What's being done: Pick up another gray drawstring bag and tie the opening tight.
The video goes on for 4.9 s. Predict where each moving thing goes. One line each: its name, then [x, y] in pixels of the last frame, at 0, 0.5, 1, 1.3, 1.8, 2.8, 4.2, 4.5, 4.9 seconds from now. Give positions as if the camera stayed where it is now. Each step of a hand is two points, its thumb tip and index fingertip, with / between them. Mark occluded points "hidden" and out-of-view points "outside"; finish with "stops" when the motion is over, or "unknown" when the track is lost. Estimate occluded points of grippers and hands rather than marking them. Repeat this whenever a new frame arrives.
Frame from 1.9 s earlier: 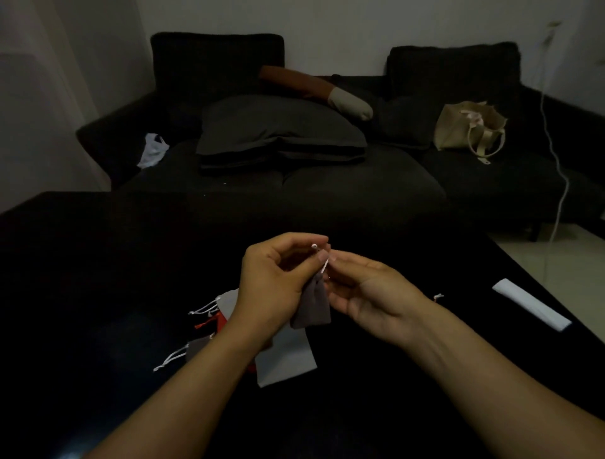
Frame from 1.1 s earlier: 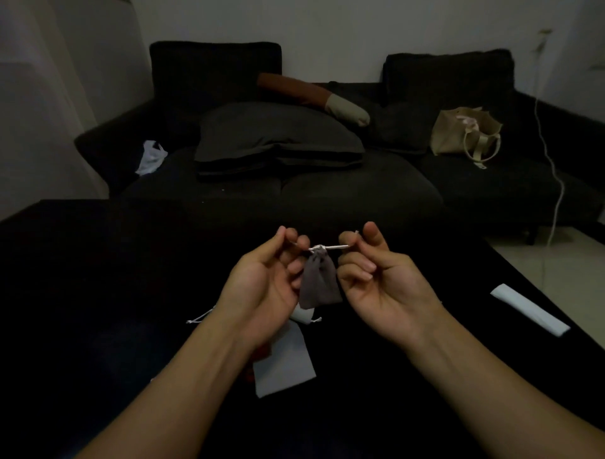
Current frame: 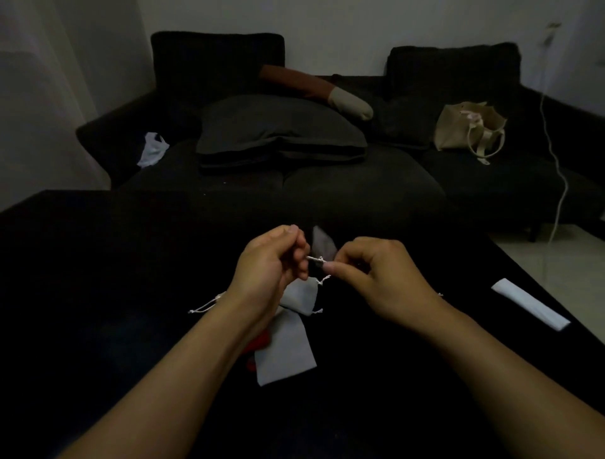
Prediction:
small dark gray drawstring bag: [322, 246] [330, 279] [321, 298] [316, 292] [313, 287] [302, 329] [320, 298] [321, 304] [316, 296]
left hand: [292, 228]/[305, 244] [318, 268]/[327, 261] [322, 262]/[325, 269] [321, 250]/[337, 254] [317, 259]/[322, 250] [330, 294]/[329, 292] [333, 262]/[338, 256] [334, 264]/[339, 264] [327, 261]/[335, 261]
right hand: [325, 265]/[333, 272] [333, 260]/[334, 271] [335, 267]/[338, 274] [337, 267]/[337, 270] [329, 270]/[324, 264] [329, 297]/[323, 292] [337, 256]/[333, 256] [336, 260]/[329, 251] [335, 255]/[329, 253]

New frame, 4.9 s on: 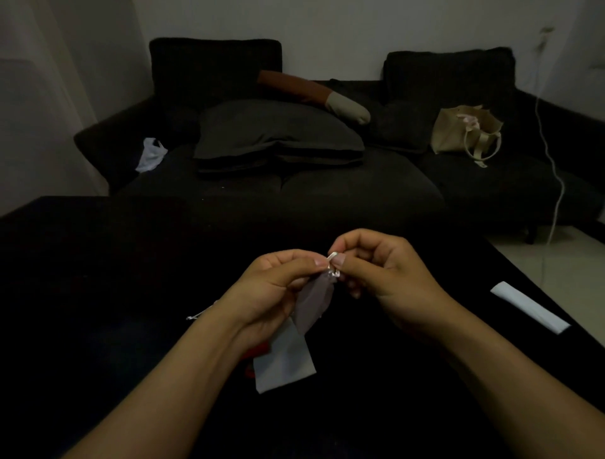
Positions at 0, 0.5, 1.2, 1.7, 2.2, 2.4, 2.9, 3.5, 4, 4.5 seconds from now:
small dark gray drawstring bag: [314, 302] [305, 299] [346, 323] [335, 302] [339, 303] [336, 302] [331, 301] stops
left hand: [325, 267]/[333, 267] [311, 260]/[308, 245] [340, 290]/[338, 255] [329, 265]/[334, 254] [330, 263]/[334, 256] [326, 264]/[332, 256] [323, 261]/[327, 252] stops
right hand: [333, 260]/[327, 259] [348, 271]/[338, 266] [344, 274]/[336, 266] [344, 272]/[332, 265] [338, 264]/[332, 269] [334, 261]/[325, 266] [332, 263]/[325, 263] [330, 262]/[324, 259] [332, 263]/[322, 271] [330, 266]/[318, 277]

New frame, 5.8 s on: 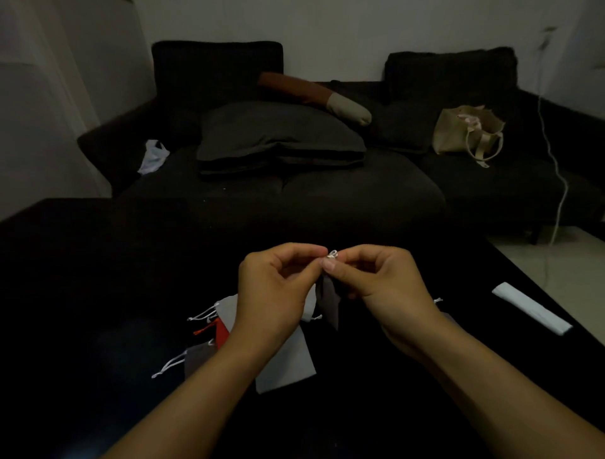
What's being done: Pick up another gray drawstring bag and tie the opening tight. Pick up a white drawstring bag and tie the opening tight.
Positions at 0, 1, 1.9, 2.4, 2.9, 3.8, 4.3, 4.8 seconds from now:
small dark gray drawstring bag: [329, 301] [333, 304] [317, 287] [325, 277] [349, 296] [390, 328] stops
off-white drawstring bag: [310, 304] [310, 304] [310, 304] [310, 304] [300, 301] [288, 297] [294, 272] [267, 228]
left hand: [322, 261]/[326, 248] [328, 269]/[334, 254] [299, 243]/[310, 244] [293, 240]/[309, 242] [343, 275]/[348, 265] [258, 357]/[253, 306] [279, 274]/[260, 305] [270, 221]/[276, 216]
right hand: [328, 263]/[324, 261] [335, 253]/[324, 270] [331, 253]/[324, 263] [338, 242]/[331, 250] [372, 263]/[374, 275] [286, 328]/[304, 305] [310, 274]/[304, 278] [294, 258]/[288, 221]

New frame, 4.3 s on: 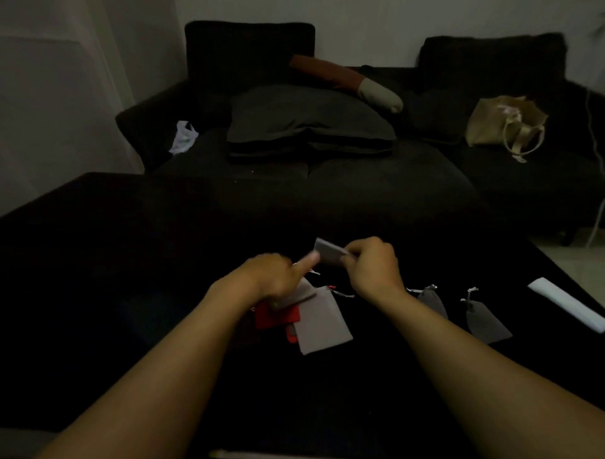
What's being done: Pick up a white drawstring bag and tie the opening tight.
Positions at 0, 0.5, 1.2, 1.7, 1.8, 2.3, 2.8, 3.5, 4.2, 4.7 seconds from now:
off-white drawstring bag: [331, 252] [314, 206] [352, 242] [352, 243] [351, 243] [365, 253] [369, 247] [359, 229] [348, 295] [376, 321]
left hand: [320, 252]/[297, 281] [316, 199]/[320, 196] [329, 191]/[351, 199] [318, 194]/[335, 198] [314, 196]/[329, 198] [327, 203]/[340, 217] [328, 214]/[337, 226] [310, 185]/[321, 197] [359, 224]/[373, 234] [380, 247]/[399, 258]
right hand: [346, 255]/[339, 258] [340, 235]/[336, 199] [373, 199]/[344, 202] [396, 205]/[361, 205] [401, 203]/[366, 203] [413, 204]/[377, 204] [424, 203]/[389, 203] [426, 200]/[421, 219] [395, 193]/[376, 226] [370, 214]/[355, 246]

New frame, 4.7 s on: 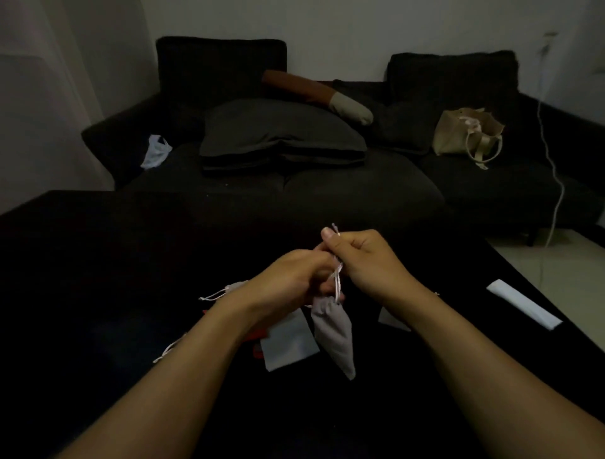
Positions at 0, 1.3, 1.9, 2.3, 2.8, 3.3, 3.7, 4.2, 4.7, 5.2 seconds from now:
off-white drawstring bag: [334, 334] [313, 299] [319, 291] [315, 294] [325, 267] [329, 273] [327, 289] [316, 287] [311, 289] [324, 280]
left hand: [337, 260]/[353, 270] [314, 263]/[314, 251] [316, 241]/[315, 227] [318, 245]/[320, 232] [289, 210]/[305, 228] [292, 212]/[301, 235] [296, 238]/[304, 234] [312, 258]/[317, 254] [319, 247]/[326, 255] [297, 247]/[303, 208]
right hand: [326, 227]/[314, 259] [315, 274]/[319, 262] [317, 248]/[301, 255] [313, 253]/[303, 262] [360, 207]/[369, 225] [344, 210]/[358, 228] [317, 268]/[339, 273] [314, 261]/[317, 264] [325, 257]/[331, 267] [324, 244]/[329, 263]

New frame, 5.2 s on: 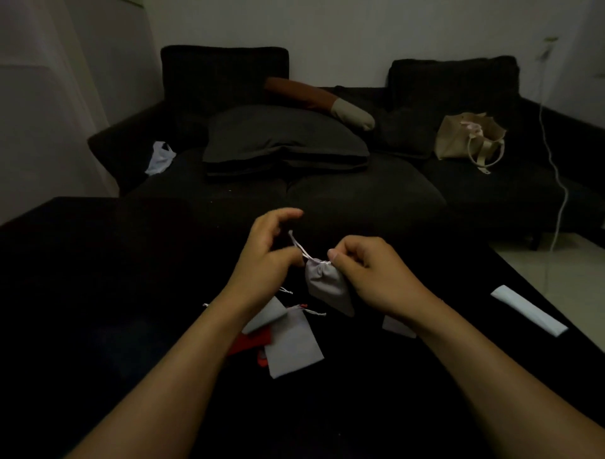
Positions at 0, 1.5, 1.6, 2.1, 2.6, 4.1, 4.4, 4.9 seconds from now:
off-white drawstring bag: [328, 287] [343, 282] [344, 281] [316, 290] [324, 313] [313, 318] [332, 316] [345, 289]
left hand: [301, 254]/[307, 215] [329, 273]/[322, 271] [327, 269]/[328, 270] [312, 240]/[330, 252] [321, 261]/[329, 266] [323, 286]/[331, 259] [333, 275]/[336, 251] [327, 250]/[330, 244]
right hand: [328, 250]/[333, 270] [336, 258]/[337, 266] [335, 260]/[338, 267] [332, 257]/[333, 259] [327, 266]/[326, 263] [321, 279]/[318, 276] [332, 266]/[328, 266] [339, 254]/[330, 254]

